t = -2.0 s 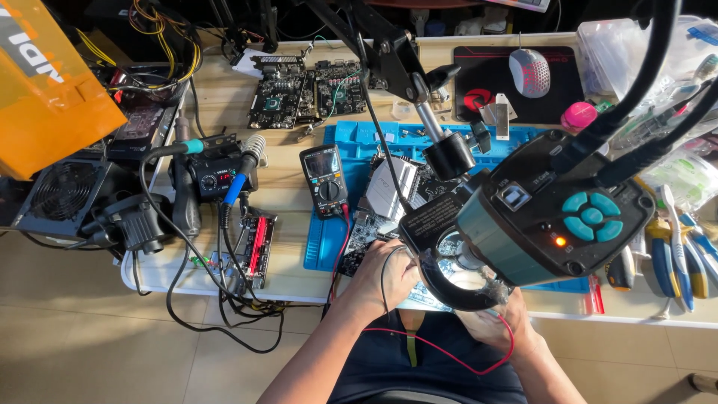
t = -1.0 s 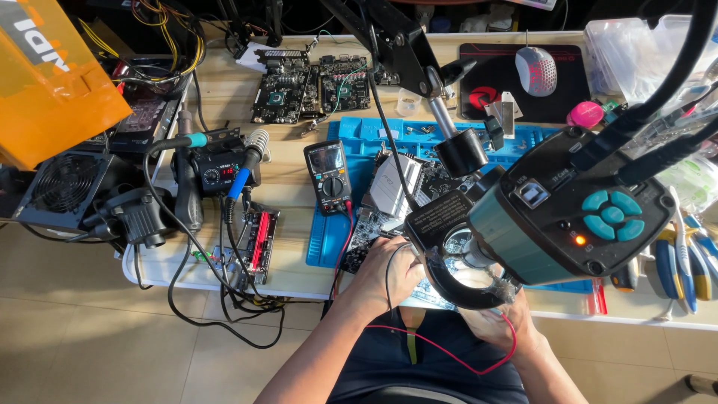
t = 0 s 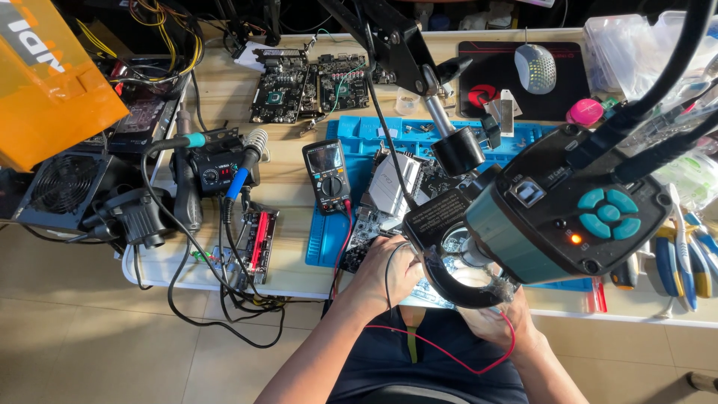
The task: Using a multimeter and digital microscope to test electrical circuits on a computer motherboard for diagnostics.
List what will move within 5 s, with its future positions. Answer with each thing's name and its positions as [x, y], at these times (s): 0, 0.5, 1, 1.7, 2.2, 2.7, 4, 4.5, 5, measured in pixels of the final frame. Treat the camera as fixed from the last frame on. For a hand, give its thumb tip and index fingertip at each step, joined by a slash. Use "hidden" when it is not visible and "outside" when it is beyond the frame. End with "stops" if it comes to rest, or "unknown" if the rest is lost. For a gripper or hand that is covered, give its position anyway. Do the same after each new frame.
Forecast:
left hand: [424, 268]/[411, 274] [417, 263]/[412, 271] [415, 262]/[411, 271] [415, 263]/[411, 272] [415, 262]/[411, 272] [416, 262]/[410, 272] [418, 259]/[412, 269] [421, 261]/[399, 265] [410, 262]/[399, 275]

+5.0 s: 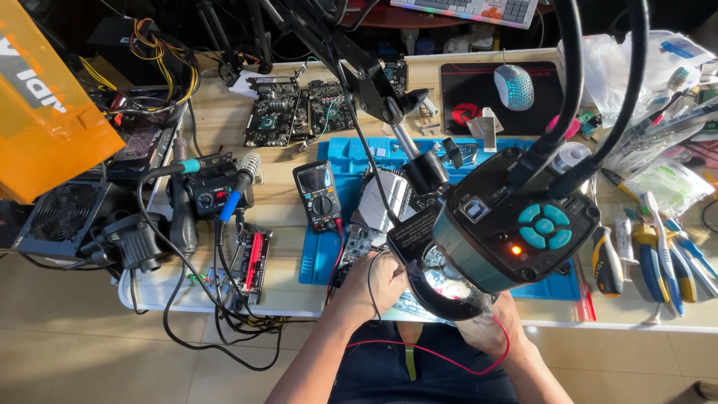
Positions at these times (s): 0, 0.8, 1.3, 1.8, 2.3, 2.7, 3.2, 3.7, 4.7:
right hand: [453, 294]/[450, 277] [453, 293]/[450, 276] [453, 293]/[450, 275] [453, 292]/[450, 274] [452, 292]/[450, 273] [451, 294]/[449, 275] [448, 294]/[449, 273] [451, 289]/[454, 273] [460, 282]/[465, 274]

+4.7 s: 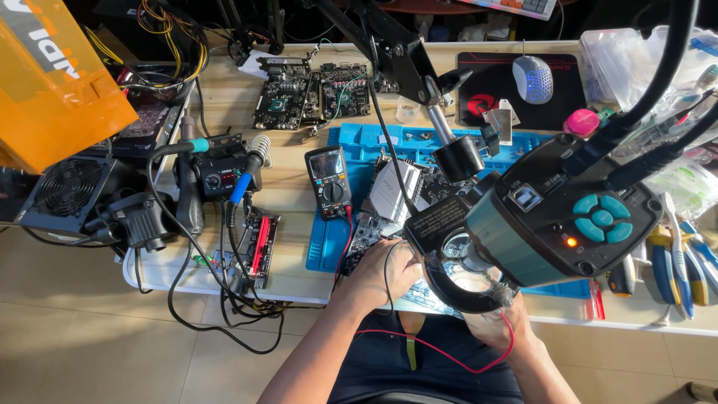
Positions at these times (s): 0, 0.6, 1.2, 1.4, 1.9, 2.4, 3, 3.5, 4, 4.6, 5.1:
computer motherboard with silver heatsink: [409, 227] [409, 227] [409, 227] [409, 227] [409, 227] [409, 227] [409, 227] [409, 227] [424, 253] [429, 264] [427, 263]
black multimeter probe: hidden hidden [407, 252] [380, 257] [356, 263] [352, 263] [351, 261] [352, 264] [353, 264] [356, 265] [348, 262]
red multimeter probe: hidden hidden hidden [497, 289] [496, 279] [487, 270] [489, 268] [500, 284] [486, 312] [491, 311] [504, 308]
left hand: [421, 268]/[406, 277] [419, 268]/[408, 277] [417, 270]/[410, 274] [404, 259]/[406, 253] [374, 256]/[372, 251] [371, 254]/[370, 250] [371, 255]/[370, 253] [372, 257]/[371, 255] [373, 257]/[371, 256] [381, 262]/[377, 257] [373, 258]/[369, 254]
right hand: [469, 276]/[475, 269] [473, 273]/[478, 270] [477, 268]/[480, 269] [482, 271]/[485, 273] [482, 263]/[484, 265] [476, 260]/[482, 261] [470, 260]/[482, 260] [460, 292]/[486, 259] [458, 314]/[473, 299] [466, 310]/[474, 309] [485, 305]/[486, 301]

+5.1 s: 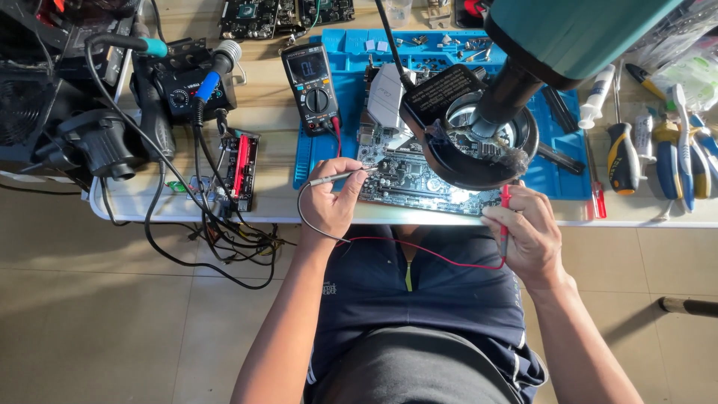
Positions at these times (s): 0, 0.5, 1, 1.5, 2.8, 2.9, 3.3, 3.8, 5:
digital microscope with ring light: [538, 50] [538, 50] [538, 50] [538, 50] [526, 63] [518, 66] [503, 56] [479, 31] [500, 10]
black multimeter probe: [337, 177] [340, 177] [339, 177] [341, 176] [479, 137] [475, 143] [469, 127] [452, 93] [433, 126]
red multimeter probe: [505, 215] [513, 212] [518, 211] [531, 205] [520, 203] stops
left hand: [364, 171]/[359, 168] [366, 171]/[361, 168] [366, 171]/[361, 168] [364, 168]/[361, 167] [554, 97]/[532, 28] [540, 95]/[525, 27] [528, 76]/[515, 14] [503, 44]/[497, 0] [496, 104]/[476, 72]
right hand: [484, 214]/[486, 210] [496, 206]/[496, 207] [500, 205]/[501, 205] [516, 205]/[516, 199] [506, 206]/[507, 198] stops

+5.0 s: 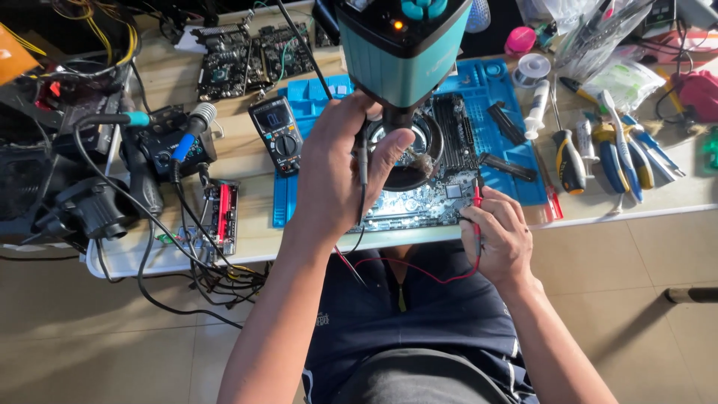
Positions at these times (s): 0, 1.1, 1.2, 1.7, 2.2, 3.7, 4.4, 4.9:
digital microscope with ring light: [402, 62] [407, 60] [408, 62] [417, 67] [422, 86] [409, 130] [414, 124] [419, 116]
black multimeter probe: [362, 159] [368, 162] [369, 163] [377, 167] [379, 176] [378, 188] [378, 183] [377, 181]
left hand: [407, 137]/[391, 112] [412, 139]/[397, 110] [412, 139]/[400, 113] [416, 141]/[397, 115] [419, 149]/[402, 125] [414, 159]/[400, 119] stops

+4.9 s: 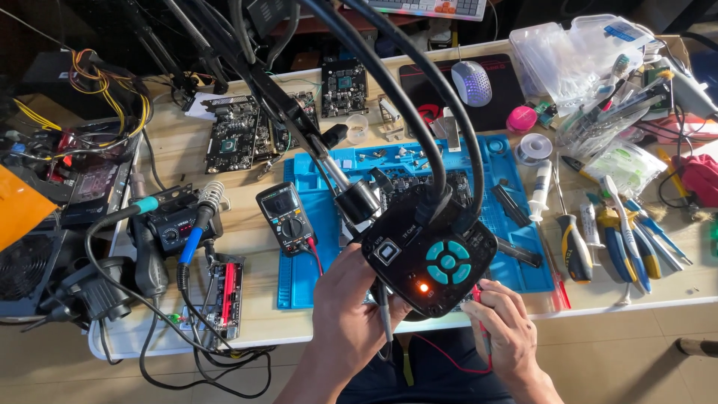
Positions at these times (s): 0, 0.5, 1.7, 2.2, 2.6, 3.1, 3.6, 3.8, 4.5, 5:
black multimeter probe: [385, 314] [383, 314] [382, 315] [378, 315] [290, 330] [325, 289] [322, 265] stops
red multimeter probe: [479, 307] [478, 306] [479, 304] [480, 303] [481, 306] [483, 314] [486, 322] [471, 330] [442, 319] [437, 323]
left hand: [420, 289]/[407, 250] [414, 288]/[406, 252] [411, 291]/[406, 259] [412, 290]/[405, 255] [313, 301]/[321, 262] [338, 285]/[333, 265] [337, 256]/[337, 244] stops
right hand: [469, 306]/[467, 305] [469, 307]/[466, 305] [470, 307]/[467, 304] [470, 307]/[467, 303] [470, 309]/[467, 303] [473, 303]/[476, 296] [471, 304]/[471, 297] [455, 314]/[456, 306] [415, 301]/[423, 308] [422, 300]/[439, 326]

